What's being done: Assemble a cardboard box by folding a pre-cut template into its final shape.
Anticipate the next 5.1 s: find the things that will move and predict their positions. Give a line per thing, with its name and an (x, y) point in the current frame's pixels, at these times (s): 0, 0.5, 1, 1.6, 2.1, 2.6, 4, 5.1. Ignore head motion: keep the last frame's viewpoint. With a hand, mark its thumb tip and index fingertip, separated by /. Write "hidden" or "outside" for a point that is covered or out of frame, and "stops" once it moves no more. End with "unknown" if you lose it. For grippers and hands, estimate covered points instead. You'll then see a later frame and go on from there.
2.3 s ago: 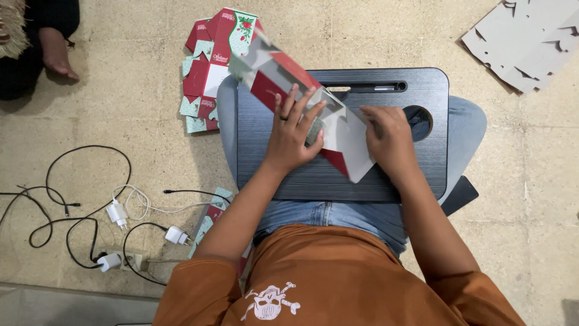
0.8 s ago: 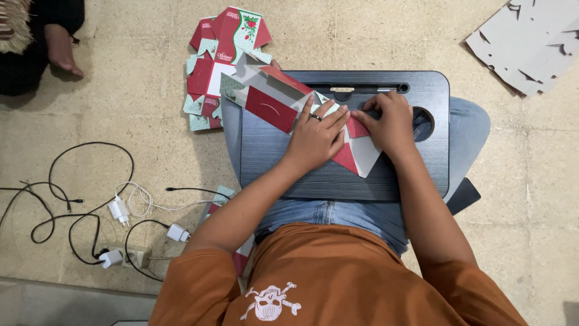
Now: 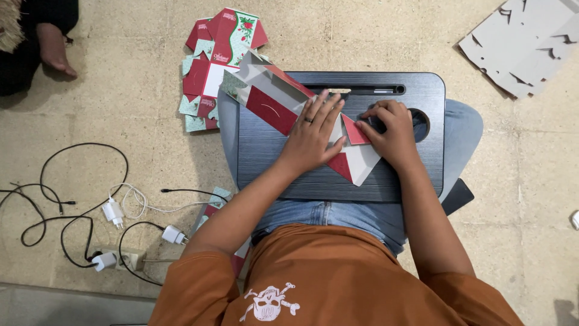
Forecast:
red and mint floral cardboard box template: (303, 118) (301, 117) (304, 118) (301, 116) (302, 117) (301, 116) (297, 128) (295, 131)
left hand: (346, 137)/(344, 102) (311, 140)/(319, 137) (340, 137)/(349, 122) (352, 149)/(345, 119) (348, 138)/(345, 122) (346, 136)/(345, 120) (359, 127)/(359, 103) (370, 128)/(366, 103)
right hand: (359, 123)/(363, 116) (352, 140)/(329, 126) (363, 128)/(379, 119) (356, 123)/(375, 121) (353, 124)/(372, 123) (371, 136)/(381, 131) (370, 118)/(369, 103) (371, 106)/(378, 102)

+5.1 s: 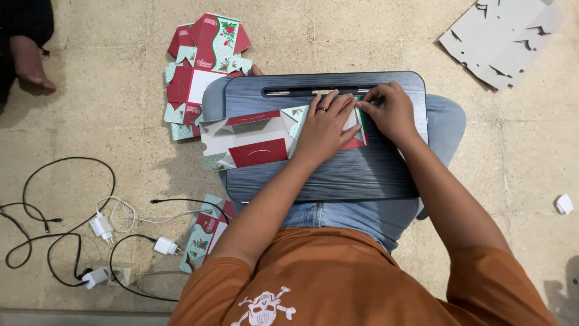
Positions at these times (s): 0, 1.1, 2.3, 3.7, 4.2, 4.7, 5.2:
red and mint floral cardboard box template: (285, 134) (286, 133) (315, 134) (308, 138) stops
left hand: (360, 127)/(355, 102) (352, 123)/(356, 102) (294, 159)/(302, 148) (286, 176)/(291, 151) (304, 154)/(298, 117) (298, 152)/(300, 130) (313, 146)/(321, 125)
right hand: (360, 105)/(366, 100) (367, 144)/(370, 139) (393, 115)/(381, 108) (340, 126)/(358, 107) (326, 150)/(349, 96) (326, 149)/(343, 96) (326, 149)/(345, 102)

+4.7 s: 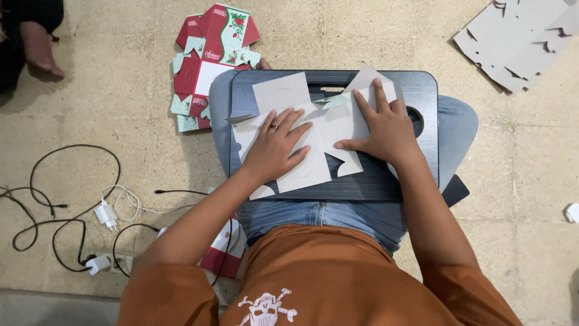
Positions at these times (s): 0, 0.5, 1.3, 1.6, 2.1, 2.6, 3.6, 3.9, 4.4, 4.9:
red and mint floral cardboard box template: (317, 130) (319, 130) (342, 124) (354, 124) (332, 124) stops
left hand: (308, 148)/(311, 125) (323, 142)/(333, 121) (368, 155)/(358, 102) (384, 149)/(371, 100) (335, 99)/(343, 72) (355, 121)/(362, 98) stops
right hand: (337, 146)/(357, 92) (337, 145)/(358, 98) (406, 124)/(453, 92) (410, 122)/(431, 103) (369, 156)/(357, 130) (353, 149)/(354, 137) (383, 144)/(397, 146) (376, 106)/(388, 108) (383, 140)/(397, 145) (375, 96)/(388, 95)

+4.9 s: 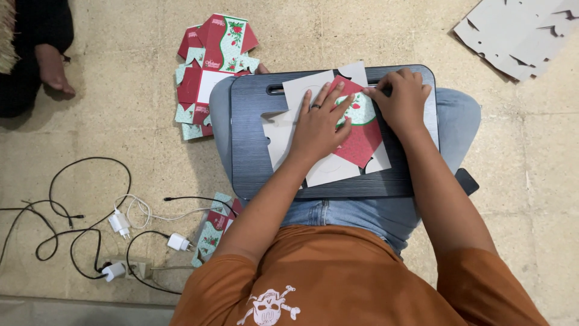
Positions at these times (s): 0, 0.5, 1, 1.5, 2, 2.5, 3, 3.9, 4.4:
red and mint floral cardboard box template: (326, 125) (325, 125) (326, 126) (324, 128) (333, 122) (339, 114) (338, 106) (373, 108) (390, 108)
left hand: (348, 121)/(354, 95) (348, 120)/(354, 95) (351, 120)/(353, 96) (345, 115)/(343, 93) (314, 134)/(321, 121) (330, 140)/(328, 117) (332, 132)/(316, 93) (345, 131)/(350, 114) (333, 137)/(337, 126)
right hand: (368, 93)/(381, 92) (378, 132)/(391, 133) (365, 101)/(379, 101) (352, 131)/(379, 115) (368, 119)/(390, 105) (365, 136)/(371, 98) (358, 154)/(378, 93) (380, 116)/(397, 114) (409, 117)/(392, 126)

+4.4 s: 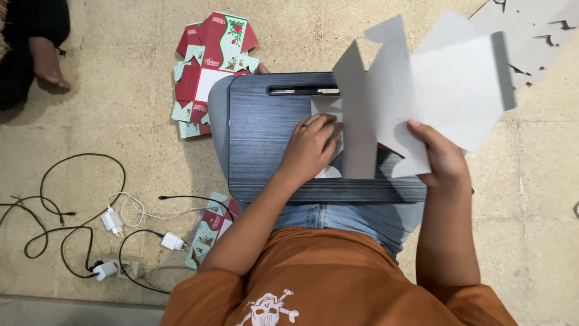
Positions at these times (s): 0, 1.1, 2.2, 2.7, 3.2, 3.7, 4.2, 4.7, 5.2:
red and mint floral cardboard box template: (394, 110) (320, 117) (315, 122) (313, 123) (314, 123) (315, 124) (314, 133) (315, 126) (340, 82)
left hand: (336, 138)/(340, 128) (262, 98)/(267, 79) (357, 128)/(358, 101) (356, 127)/(355, 102) (356, 126)/(356, 101) (356, 129)/(356, 104) (357, 140)/(358, 113) (331, 110)/(331, 86) (308, 115)/(317, 103)
right hand: (412, 120)/(395, 129) (308, 171)/(315, 145) (369, 137)/(381, 123) (367, 83)/(387, 77) (375, 151)/(392, 145) (367, 90)/(383, 87) (374, 122)/(391, 127) (364, 117)/(387, 104) (383, 103)/(395, 96)

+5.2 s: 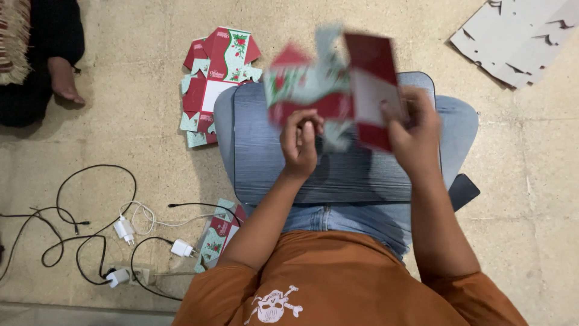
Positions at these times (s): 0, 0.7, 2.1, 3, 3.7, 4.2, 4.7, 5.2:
red and mint floral cardboard box template: (337, 91) (320, 119) (313, 132) (306, 135) (304, 138) (305, 142) (302, 145) (300, 150)
left hand: (307, 124)/(316, 111) (286, 132)/(278, 113) (336, 119)/(322, 88) (349, 124)/(362, 117) (344, 126)/(359, 114) (351, 123)/(357, 113) (352, 127)/(357, 119) (350, 128)/(354, 121)
right hand: (380, 109)/(391, 103) (337, 182)/(338, 144) (392, 110)/(421, 70) (365, 105)/(383, 91) (366, 107)/(382, 91) (373, 117)/(391, 111) (370, 124)/(383, 121) (368, 126)/(380, 122)

